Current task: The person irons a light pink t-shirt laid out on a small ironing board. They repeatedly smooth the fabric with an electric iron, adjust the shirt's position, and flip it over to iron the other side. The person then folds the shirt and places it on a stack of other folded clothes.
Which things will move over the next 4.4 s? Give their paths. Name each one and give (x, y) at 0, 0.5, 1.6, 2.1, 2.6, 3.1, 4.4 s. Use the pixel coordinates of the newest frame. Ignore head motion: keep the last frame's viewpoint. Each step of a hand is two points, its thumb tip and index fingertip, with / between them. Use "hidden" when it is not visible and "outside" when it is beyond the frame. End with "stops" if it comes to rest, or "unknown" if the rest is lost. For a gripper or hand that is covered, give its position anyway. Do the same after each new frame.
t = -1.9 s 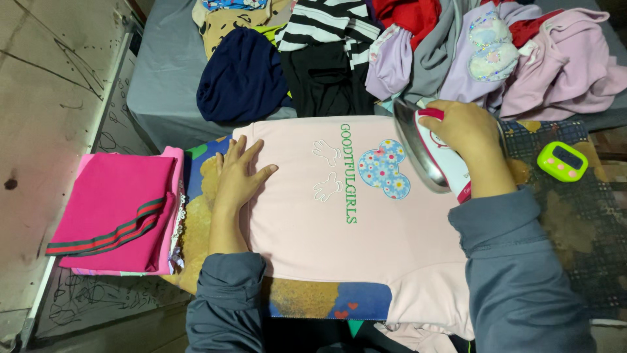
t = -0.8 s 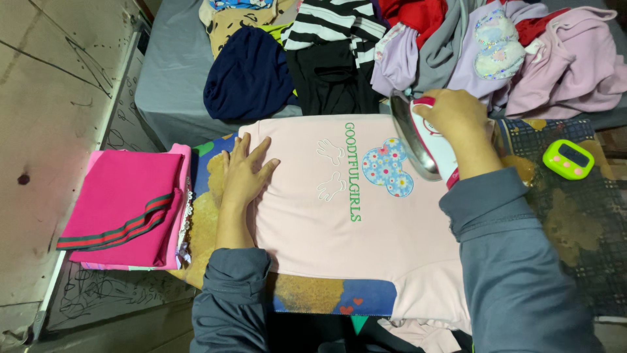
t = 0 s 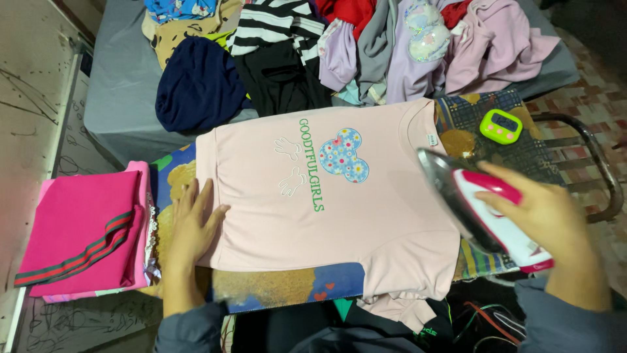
white and magenta electric iron: (483, 209) (574, 185) (550, 194) (542, 199) stops
light pink long-sleeved shirt: (328, 194) (328, 194) (328, 194) (328, 194) (328, 194) (306, 186) (313, 209)
left hand: (225, 205)/(210, 179) (221, 217)/(205, 196) (223, 222)/(209, 202) (221, 221)/(211, 201) (223, 220)/(215, 200) (346, 218)/(338, 179) (261, 240)/(272, 226)
right hand: (483, 200)/(489, 170) (592, 197)/outside (558, 214)/(584, 207) (502, 225)/(516, 212) (423, 224)/(440, 188) (339, 206)/(333, 170) (449, 219)/(437, 209)

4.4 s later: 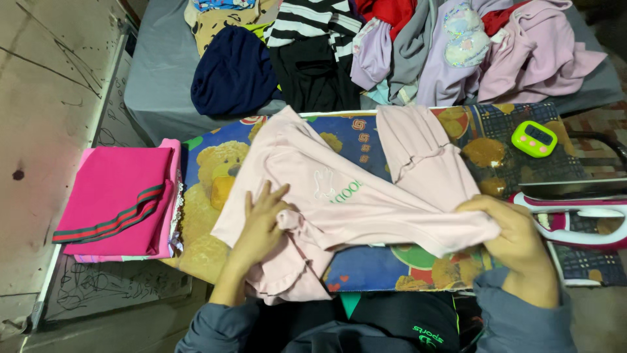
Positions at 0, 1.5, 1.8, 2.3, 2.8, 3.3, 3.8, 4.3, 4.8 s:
light pink long-sleeved shirt: (333, 199) (266, 247) (259, 189) (267, 204) (254, 203) (251, 201) (243, 204) (242, 202) (236, 199)
left hand: (280, 222)/(292, 210) (64, 251)/(75, 243) (100, 119)/(90, 107) (310, 156)/(303, 126) (306, 160)/(294, 128) (283, 151)/(270, 121) (305, 149)/(283, 122) stops
right hand: (472, 224)/(461, 213) (446, 244)/(438, 240) (374, 122)/(382, 122) (362, 144)/(365, 138) (405, 205)/(398, 190) (482, 204)/(490, 170) (471, 217)/(480, 217) (427, 223)/(442, 189) (432, 221)/(450, 185)

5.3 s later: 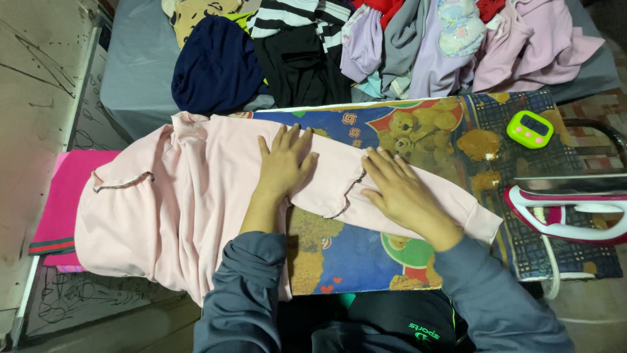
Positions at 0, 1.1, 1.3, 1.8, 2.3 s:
white and magenta electric iron: (570, 208) (570, 208) (570, 208) (570, 208) (586, 201)
left hand: (309, 153)/(306, 125) (368, 179)/(360, 142) (367, 179)/(359, 141) (363, 176)/(360, 141) (350, 170)/(368, 147)
right hand: (366, 194)/(368, 160) (372, 196)/(376, 150) (390, 200)/(402, 151) (455, 214)/(464, 184) (606, 213)/outside

